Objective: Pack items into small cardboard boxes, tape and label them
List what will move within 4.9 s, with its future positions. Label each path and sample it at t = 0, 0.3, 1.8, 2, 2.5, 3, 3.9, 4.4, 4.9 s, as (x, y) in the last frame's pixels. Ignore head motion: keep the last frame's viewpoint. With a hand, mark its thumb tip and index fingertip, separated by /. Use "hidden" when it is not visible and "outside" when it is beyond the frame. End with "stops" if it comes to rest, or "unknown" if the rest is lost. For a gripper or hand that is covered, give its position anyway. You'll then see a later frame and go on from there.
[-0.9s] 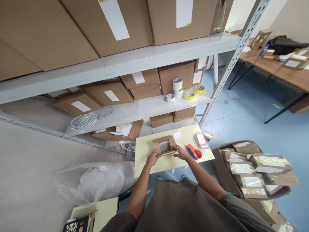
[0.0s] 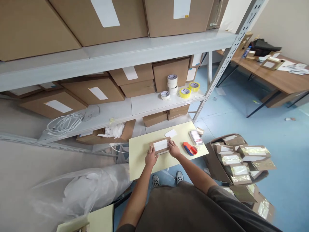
orange and blue tape dispenser: (190, 149) (190, 149) (167, 146) (168, 147) (168, 147) (171, 149) (173, 146) (168, 147) (166, 147)
left hand: (157, 155)/(155, 147) (154, 153)/(156, 147) (157, 149)/(157, 146) (159, 143)/(160, 143) (161, 143)/(162, 144) unknown
right hand: (170, 149)/(167, 142) (174, 144)/(174, 136) (168, 149)/(168, 146) (168, 148)/(169, 146) (169, 150)/(168, 147) (172, 153)/(172, 151) (173, 148)/(175, 147) (166, 148)/(171, 146) (164, 149)/(170, 146)

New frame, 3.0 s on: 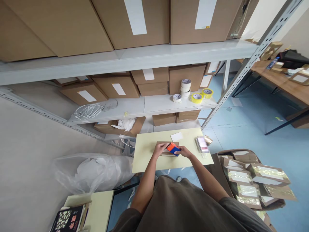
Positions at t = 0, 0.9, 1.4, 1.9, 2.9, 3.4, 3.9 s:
small cardboard box: (166, 149) (166, 149) (166, 149) (166, 149) (164, 147) (151, 148) (155, 150)
orange and blue tape dispenser: (174, 150) (177, 147) (171, 148) (169, 148) (186, 148) (155, 146) (156, 147)
right hand: (174, 153)/(175, 152) (176, 149)/(179, 149) (169, 148)/(174, 147) (167, 149)/(173, 148) (184, 149)/(190, 149) (155, 146)/(162, 146) (157, 148)/(163, 144)

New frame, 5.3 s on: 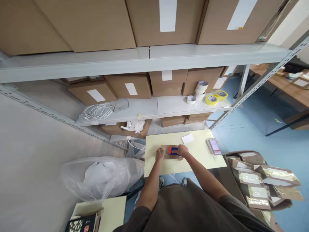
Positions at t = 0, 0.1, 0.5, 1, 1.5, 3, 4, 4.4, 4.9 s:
small cardboard box: (171, 153) (174, 153) (187, 151) (179, 149) (168, 148) (170, 146) (171, 139) stops
orange and blue tape dispenser: (174, 151) (177, 151) (203, 155) (199, 153) (175, 145) (195, 152) stops
left hand: (163, 149)/(162, 149) (166, 148)/(164, 148) (179, 147)/(177, 147) (169, 144)/(168, 145) (165, 140)/(164, 141) (166, 140)/(165, 143) (171, 150)/(166, 144) (181, 137)/(180, 134) (185, 136)/(182, 134)
right hand: (172, 152)/(178, 150) (176, 152)/(181, 151) (203, 155)/(209, 156) (198, 153)/(204, 154) (174, 146)/(179, 144) (178, 144)/(177, 145) (177, 148)/(178, 145) (190, 140)/(190, 136) (189, 141)/(187, 137)

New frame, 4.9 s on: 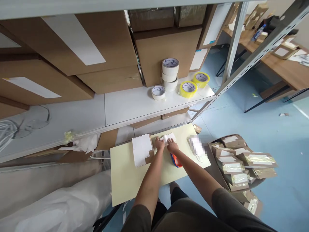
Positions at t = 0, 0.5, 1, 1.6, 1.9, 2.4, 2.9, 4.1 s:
white shipping label: (168, 139) (172, 141) (177, 144) (186, 141) (177, 155) (143, 151) (149, 156) (163, 167)
left hand: (163, 140)/(160, 137) (171, 141)/(170, 141) (174, 141)/(171, 141) (180, 137)/(176, 134) (172, 149)/(171, 149) (145, 160)/(146, 154) (152, 166)/(151, 159) (160, 174)/(162, 167)
right hand: (169, 146)/(167, 139) (175, 139)/(175, 135) (184, 138)/(185, 139) (193, 138)/(193, 135) (178, 147)/(174, 142) (159, 163)/(157, 161) (164, 167)/(163, 167) (164, 171)/(165, 171)

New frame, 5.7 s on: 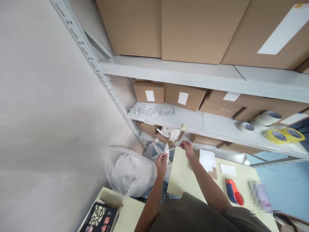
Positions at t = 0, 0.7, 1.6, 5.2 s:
small cardboard box: (208, 164) (208, 164) (208, 164) outside
white shipping label: (167, 150) (214, 160) (212, 162) outside
left hand: (167, 154)/(168, 157) (211, 165)/(206, 165) (207, 169)/(207, 170) outside/(293, 218)
right hand: (182, 140)/(183, 144) (218, 167)/(217, 170) (216, 174)/(217, 173) outside

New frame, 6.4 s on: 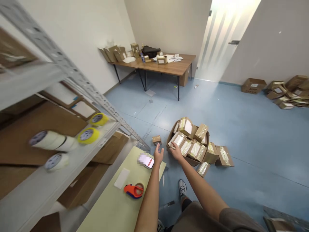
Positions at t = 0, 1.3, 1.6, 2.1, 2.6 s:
orange and blue tape dispenser: (134, 190) (141, 187) (137, 190) (104, 216) outside
left hand: (163, 149)/(159, 143) outside/(125, 230) outside/(124, 226) outside/(89, 228) outside
right hand: (170, 149)/(170, 142) (142, 199)/(144, 195) (142, 198)/(142, 195) (105, 224)/(111, 213) outside

